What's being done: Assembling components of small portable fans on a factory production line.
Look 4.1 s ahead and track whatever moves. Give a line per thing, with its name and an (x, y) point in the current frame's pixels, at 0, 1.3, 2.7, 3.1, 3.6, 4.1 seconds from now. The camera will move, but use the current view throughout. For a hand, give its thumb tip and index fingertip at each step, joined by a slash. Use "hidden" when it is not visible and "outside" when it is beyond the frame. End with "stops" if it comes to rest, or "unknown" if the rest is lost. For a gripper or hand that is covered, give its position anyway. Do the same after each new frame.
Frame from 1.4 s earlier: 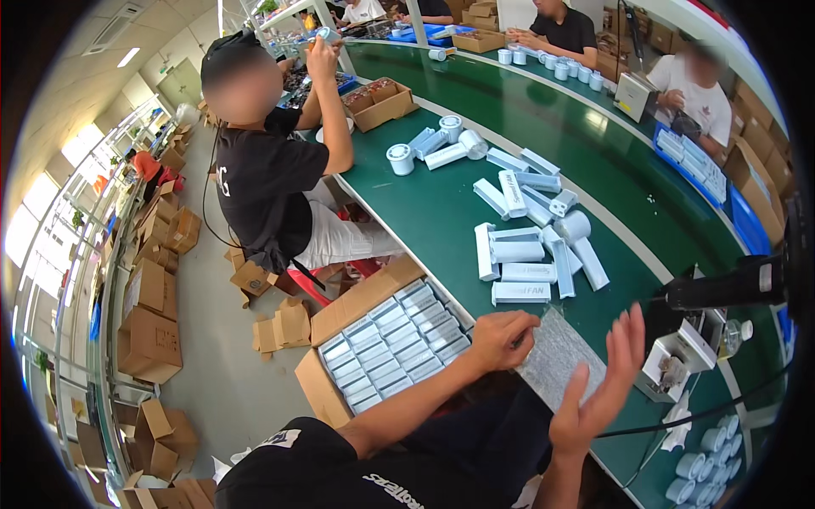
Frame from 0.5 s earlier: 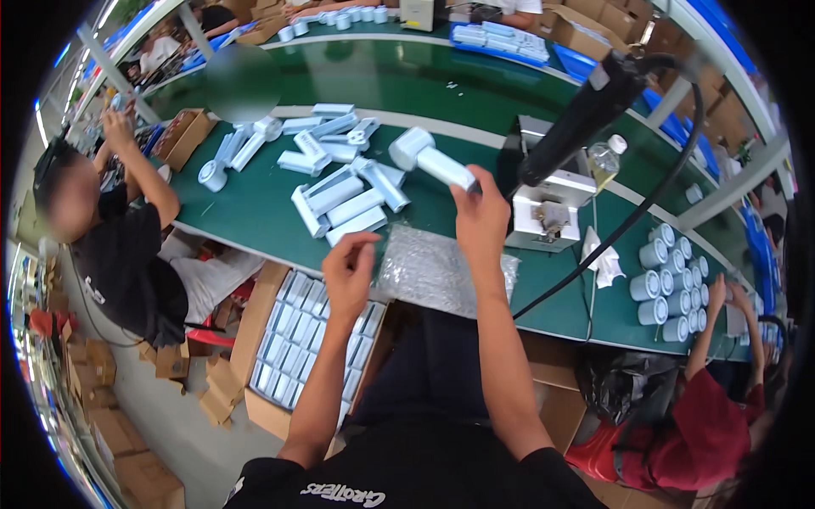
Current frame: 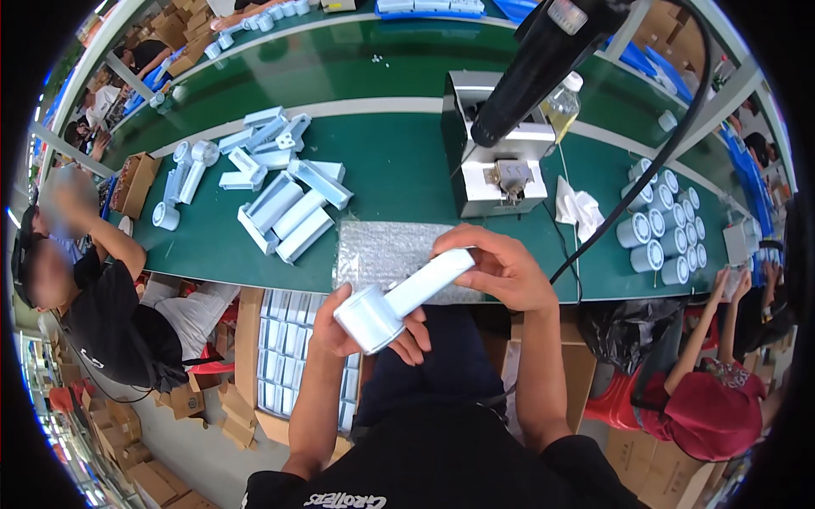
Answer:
light blue fan body with handle: (401, 299) (436, 292) (382, 258) (383, 258) (400, 260) (397, 259)
white wiping cloth: (578, 209) (578, 209) (578, 209) (578, 209) (572, 205) (574, 75)
left hand: (338, 279)/(423, 307) (425, 334)/(454, 292) (377, 263)/(391, 247) (380, 264)/(392, 247) (389, 258)/(402, 234) (388, 256)/(399, 236)
right hand: (457, 286)/(438, 247) (452, 259)/(457, 253) (560, 205)/(564, 201) (543, 182)/(547, 179) (581, 221)/(591, 210) (588, 54)/(596, 51)

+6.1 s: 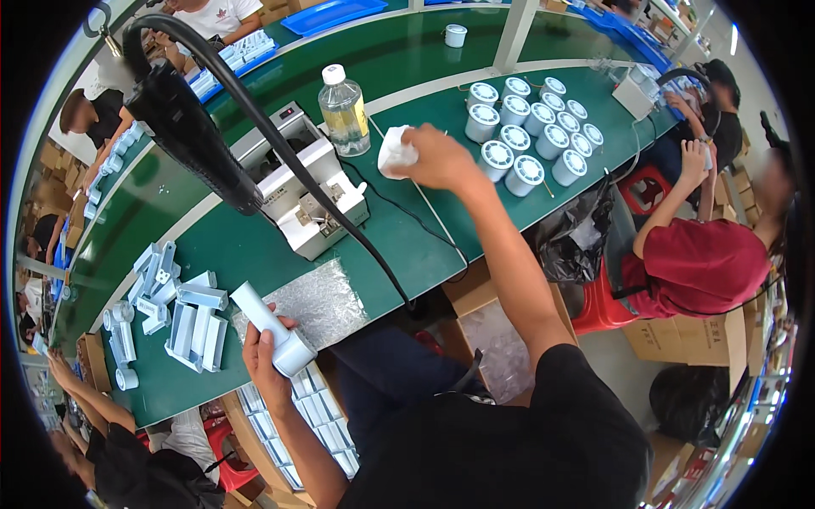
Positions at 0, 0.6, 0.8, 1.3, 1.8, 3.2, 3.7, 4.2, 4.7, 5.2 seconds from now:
light blue fan body with handle: (273, 328) (275, 326) (273, 332) (272, 328) (273, 327) (303, 325) (296, 333) (306, 346) (301, 342) (306, 351)
white wiping cloth: (396, 151) (330, 77) (392, 34) (416, 97) (416, 98) (389, 349) (288, 284) (289, 291) (324, 313) (289, 307)
clear bottle with yellow label: (344, 113) (351, 122) (353, 81) (435, 52) (434, 56) (363, 108) stops
left hand: (266, 331)/(270, 306) (271, 328)/(274, 305) (268, 330)/(272, 306) (267, 330)/(270, 305) (267, 330)/(270, 305) (296, 326)/(292, 300) (323, 346)/(280, 317) (337, 363)/(284, 322) (336, 362)/(276, 325) (339, 364)/(275, 327)
right hand: (406, 148)/(407, 130) (344, 87)/(332, 71) (398, 44)/(399, 36) (436, 93)/(423, 82) (440, 94)/(427, 86) (427, 315)/(409, 295) (323, 299)/(305, 279) (327, 317)/(300, 302) (352, 338)/(328, 322) (320, 324)/(288, 303)

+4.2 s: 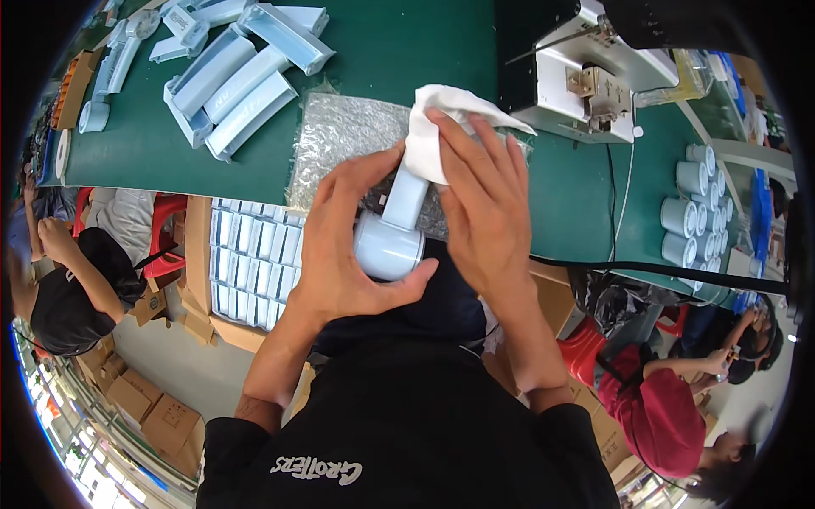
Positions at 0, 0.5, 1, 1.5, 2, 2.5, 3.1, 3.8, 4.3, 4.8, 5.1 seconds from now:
light blue fan body with handle: (401, 214) (401, 204) (398, 222) (398, 234) (395, 231) (405, 208) (407, 208) (406, 206) (402, 209) (392, 213) (407, 246)
white wiping cloth: (446, 130) (462, 190) (430, 146) (436, 157) (428, 144) (457, 171) (448, 220) (444, 221) (444, 224) (481, 171) (492, 186)
left hand: (421, 260)/(398, 161) (422, 260)/(384, 155) (424, 266)/(380, 157) (425, 269)/(388, 165) (426, 270)/(383, 165) (426, 265)/(389, 165) (428, 270)/(392, 164) (430, 269)/(391, 166) (422, 263)/(386, 169) (414, 281)/(335, 166) (428, 309)/(334, 212)
right hand: (454, 196)/(437, 151) (462, 245)/(450, 204) (442, 199)/(429, 142) (436, 225)/(421, 171) (437, 217)/(413, 159) (479, 244)/(460, 182) (432, 159)/(438, 199) (426, 157)/(438, 195) (447, 155)/(445, 181) (479, 216)/(481, 197) (508, 200)/(503, 182)

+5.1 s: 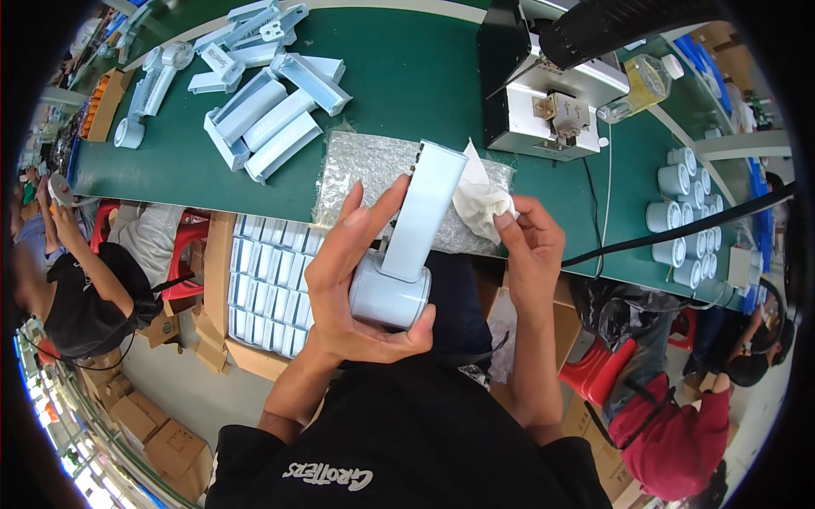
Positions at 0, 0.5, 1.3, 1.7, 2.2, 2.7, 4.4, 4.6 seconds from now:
light blue fan body with handle: (411, 238) (390, 223) (368, 192) (393, 168) (391, 166) (396, 168) (408, 186) (405, 193)
white wiping cloth: (481, 199) (481, 306) (613, 144) stops
bunch of three round blue fan heads: (670, 229) (670, 229) (670, 229) (670, 229) (668, 219) (668, 228) (634, 41) (626, 14)
left hand: (432, 300)/(359, 203) (390, 280)/(332, 170) (363, 236)/(340, 154) (389, 204)/(380, 138) (388, 206)/(383, 150) (398, 208)/(386, 156) (410, 231)/(387, 189) (410, 235)/(387, 198)
right hand: (499, 214)/(494, 199) (504, 286)/(499, 265) (629, 200)/(620, 198) (681, 243)/(701, 247) (644, 197)/(677, 176) (642, 201)/(662, 170) (622, 31)/(638, 23) (640, 24)/(652, 13)

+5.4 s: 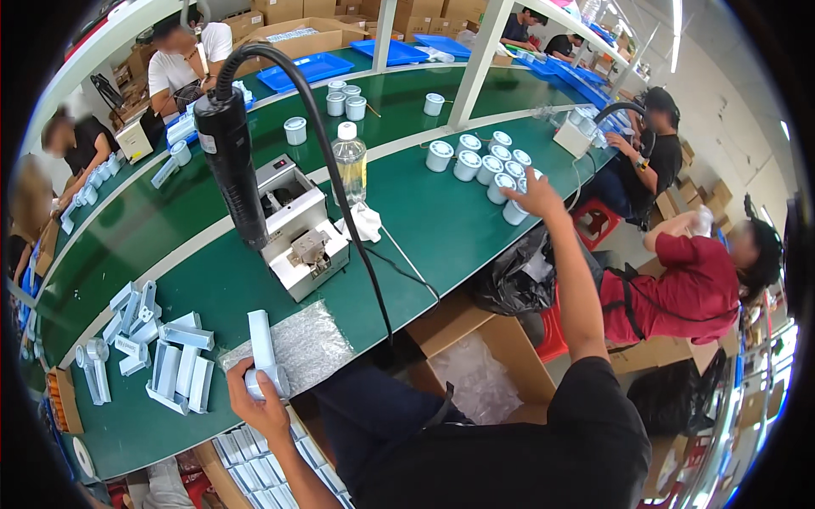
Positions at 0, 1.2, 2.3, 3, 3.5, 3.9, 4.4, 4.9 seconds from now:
bunch of three round blue fan heads: (514, 195) (427, 223) (425, 232) stops
bunch of three round blue fan heads: hidden (521, 168) (521, 168) (502, 165) (482, 202) (469, 207) (473, 217) (473, 217)
right hand: (500, 189)/(526, 164) (418, 242)/(421, 207) (481, 184)/(494, 153) (501, 180)/(512, 155) (473, 215)/(490, 190) (466, 220)/(475, 184) (443, 168)/(448, 124) (431, 159)/(442, 135)

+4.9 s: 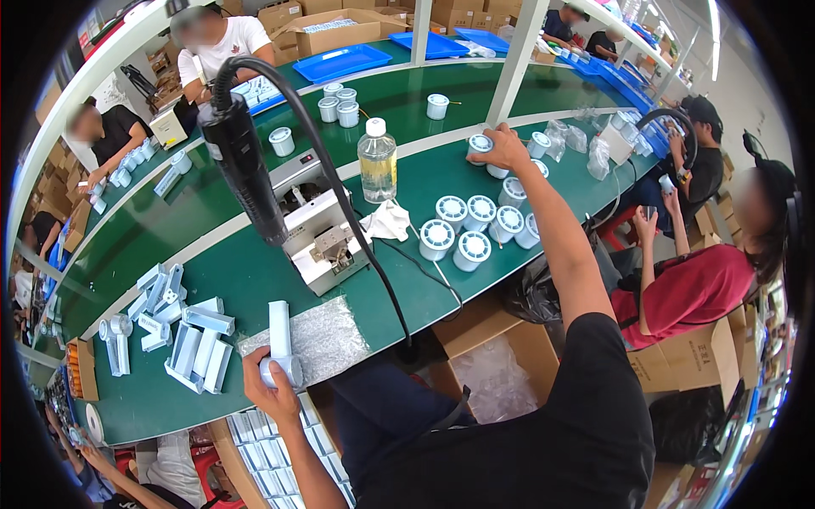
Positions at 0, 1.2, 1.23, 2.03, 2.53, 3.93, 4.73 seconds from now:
light blue fan body with handle: hidden (284, 341) (284, 340) (284, 343) (277, 349) (240, 375) (240, 375)
bunch of three round blue fan heads: (490, 151) (436, 173) stops
round blue fan head with wire: (537, 144) (531, 142) (530, 145) (528, 155) (466, 141) (336, 346) (331, 346)
light blue handle cover shell: (208, 319) (208, 319) (208, 319) (208, 319) (208, 319) (246, 364) (264, 365)
right hand: (469, 158)/(481, 134) (527, 148)/(532, 129) (524, 150)/(529, 132) (515, 143)/(535, 135) (462, 138)/(472, 124) (346, 373)/(341, 301) (336, 350)/(329, 308)

